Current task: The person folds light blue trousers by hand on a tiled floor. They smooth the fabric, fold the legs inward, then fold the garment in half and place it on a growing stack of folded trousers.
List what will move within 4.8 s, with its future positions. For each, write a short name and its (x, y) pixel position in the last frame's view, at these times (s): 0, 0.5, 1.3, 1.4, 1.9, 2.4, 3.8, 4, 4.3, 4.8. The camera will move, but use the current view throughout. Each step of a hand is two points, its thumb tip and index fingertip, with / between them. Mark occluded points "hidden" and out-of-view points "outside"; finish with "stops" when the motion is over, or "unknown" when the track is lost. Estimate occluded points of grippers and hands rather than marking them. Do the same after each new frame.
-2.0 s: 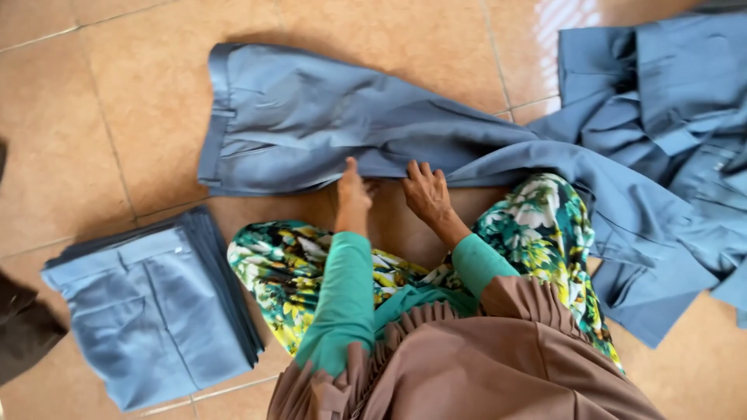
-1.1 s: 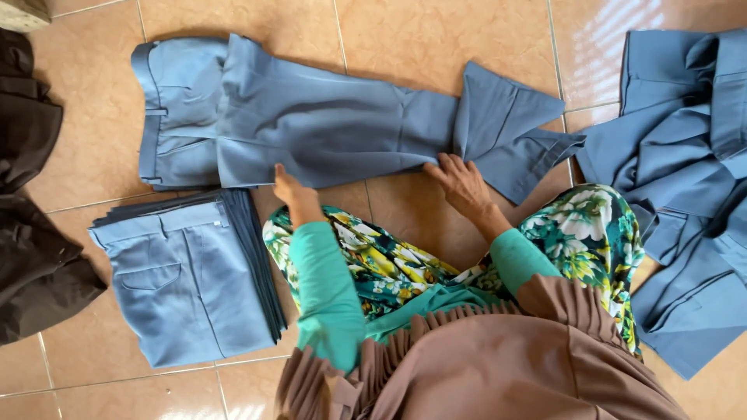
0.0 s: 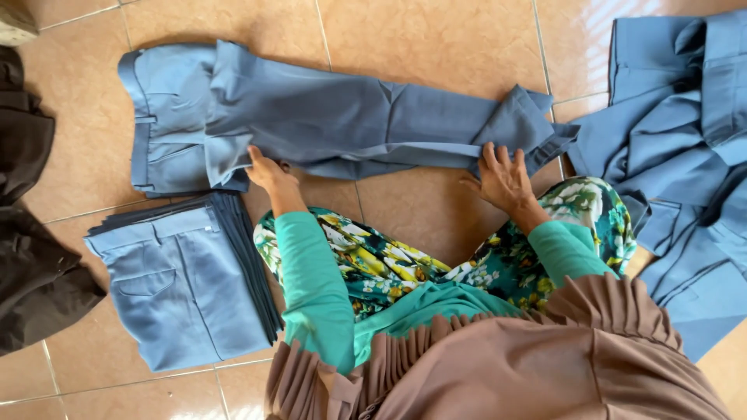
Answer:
light blue trousers: (327, 121) (322, 123) (329, 131) (327, 129) (324, 128) (324, 109) (318, 132) (319, 130) (319, 128) (313, 129)
left hand: (250, 147)/(257, 157) (254, 155)/(253, 164) (352, 179)/(348, 192) (369, 171)/(363, 191) (338, 163)/(349, 164) (336, 102)/(334, 117) (362, 156)/(356, 137) (368, 150)/(363, 132) (414, 113)/(409, 88) (377, 128)/(357, 106)
right hand: (464, 178)/(487, 166) (533, 162)/(543, 161) (521, 154)/(516, 154) (525, 160)/(517, 159) (496, 226)/(502, 202) (485, 196)/(464, 165) (491, 128)/(501, 125) (488, 125)/(515, 101) (422, 114)/(423, 89) (462, 100)/(477, 76)

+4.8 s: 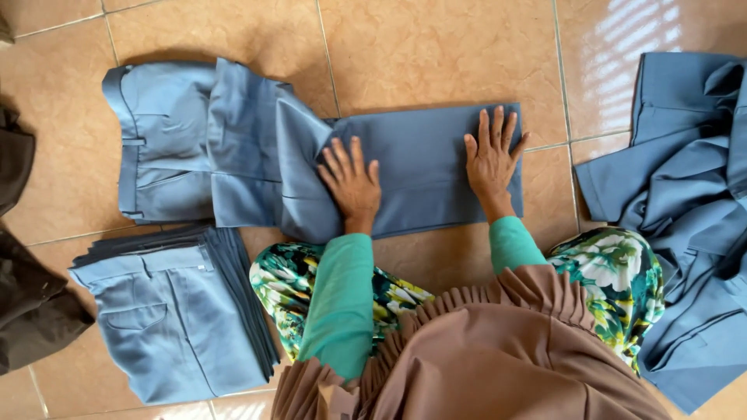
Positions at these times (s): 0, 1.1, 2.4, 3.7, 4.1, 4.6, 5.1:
light blue trousers: (309, 161) (350, 169) (334, 152) (330, 151) (330, 152) (336, 155) (403, 163)
left hand: (377, 161)/(356, 138) (410, 178)/(392, 163) (374, 174)/(352, 150) (367, 159)/(357, 142) (355, 159)/(348, 142) (354, 184)/(349, 162) (416, 196)/(407, 174)
right hand: (466, 135)/(483, 110) (563, 174)/(566, 151) (454, 166)/(458, 147) (491, 141)/(506, 133) (474, 139)/(483, 117) (500, 185)/(526, 159) (584, 189)/(591, 144)

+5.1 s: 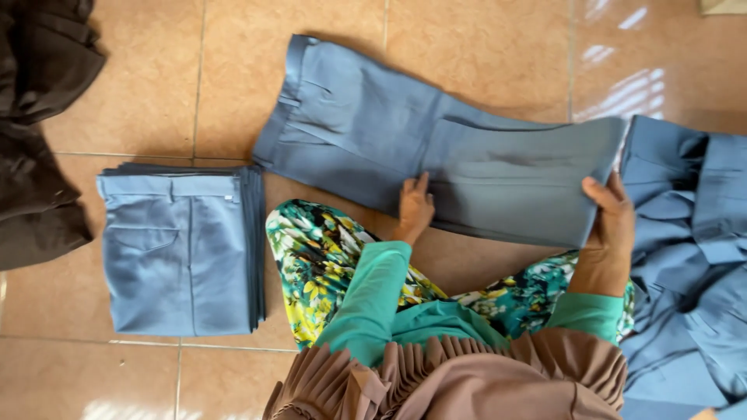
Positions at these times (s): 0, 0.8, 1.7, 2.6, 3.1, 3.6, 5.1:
light blue trousers: (430, 152) (447, 165) (454, 167) (452, 163) (452, 166) (458, 176) (440, 163)
left hand: (429, 194)/(426, 172) (400, 175)/(389, 168) (438, 193)/(441, 171) (409, 128)/(406, 104) (388, 191)/(359, 171) (406, 187)/(376, 189) (431, 220)/(418, 214)
right hand: (586, 182)/(595, 152) (471, 177)/(477, 162) (440, 184)/(440, 165) (508, 128)/(530, 107) (511, 199)/(529, 183) (461, 252)/(489, 201) (489, 170)/(492, 170)

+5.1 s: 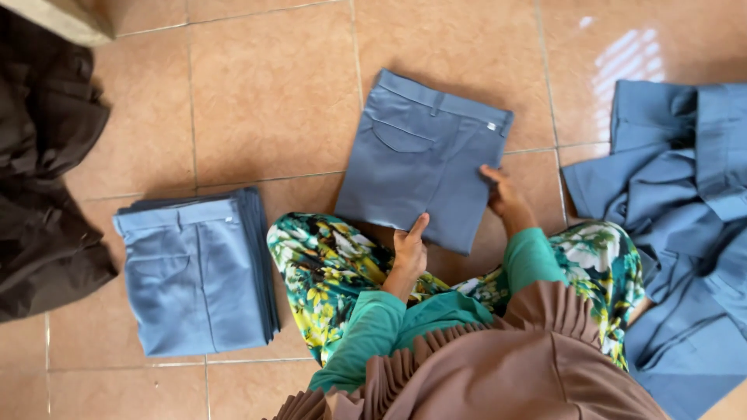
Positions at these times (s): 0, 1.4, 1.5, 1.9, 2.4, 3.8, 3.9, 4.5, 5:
light blue trousers: (426, 161) (181, 287) (183, 287) (174, 291) (175, 293) (183, 293) stops
left hand: (427, 217)/(415, 214) (227, 342)/(221, 342) (227, 342)/(221, 343) (228, 345)/(174, 383) (232, 284)/(200, 291) (385, 184)/(363, 160) (396, 186)/(375, 159) (602, 205)/(614, 174) (707, 307)/(738, 288)
right hand: (477, 160)/(482, 160) (235, 219)/(242, 188) (234, 222)/(243, 190) (248, 222)/(241, 178) (224, 283)/(209, 260) (402, 172)/(413, 148) (416, 172)/(429, 148) (620, 221)/(652, 212) (738, 317)/outside

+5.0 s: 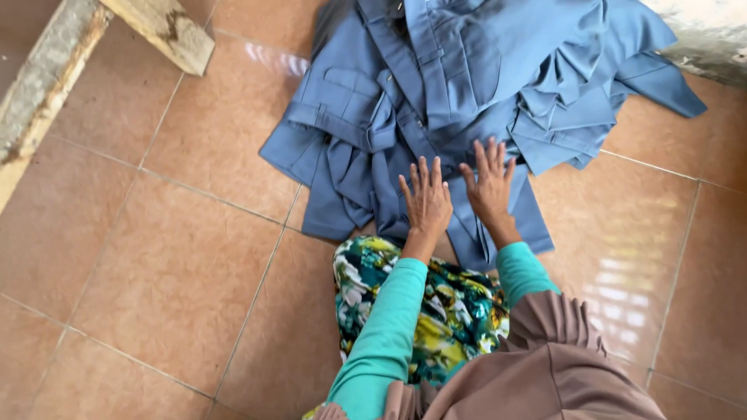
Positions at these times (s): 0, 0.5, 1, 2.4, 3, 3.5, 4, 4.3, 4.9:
light blue trousers: (514, 52) (498, 55) (480, 117) (410, 143) (422, 155) (422, 151) (326, 168) (320, 221) (220, 342)
left hand: (443, 183)/(436, 158) (411, 121)/(388, 126) (312, 212)/(286, 203) (269, 204)/(242, 208) (288, 192)/(281, 200) (261, 172)/(270, 182) (153, 201)/(171, 197) (184, 327)/(198, 330) outside
right hand: (462, 166)/(476, 142) (446, 137)/(430, 121) (345, 196)/(337, 187) (291, 145)/(280, 136) (337, 190)/(332, 198) (384, 181)/(372, 169) (324, 176)/(330, 175) (308, 268)/(299, 257) (236, 385)/(234, 385)

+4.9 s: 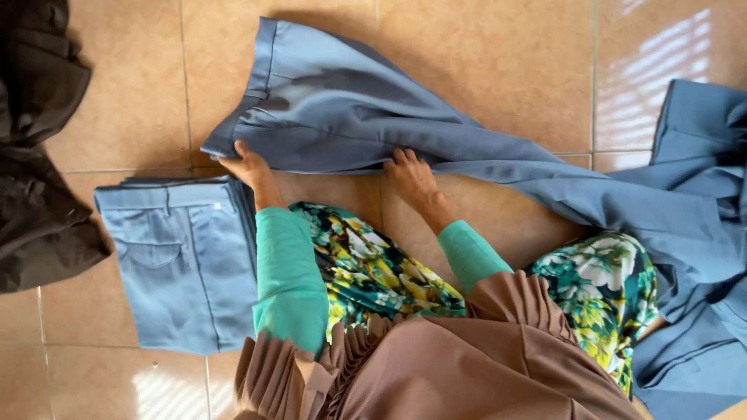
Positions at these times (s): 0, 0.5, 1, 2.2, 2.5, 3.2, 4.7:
light blue trousers: (438, 140) (435, 144) (394, 151) (390, 151) (391, 109) (373, 135) (365, 133)
left hand: (239, 139)/(217, 149) (370, 157)/(370, 167) (275, 134)/(278, 140) (377, 148)/(379, 153) (317, 57)/(339, 52) (292, 154)/(251, 174) (346, 144)/(356, 145)
right hand: (390, 171)/(390, 168) (395, 182)/(391, 181) (499, 204)/(502, 206) (530, 228)/(526, 229) (606, 144)/(602, 139) (534, 192)/(547, 179) (510, 181)/(525, 181)

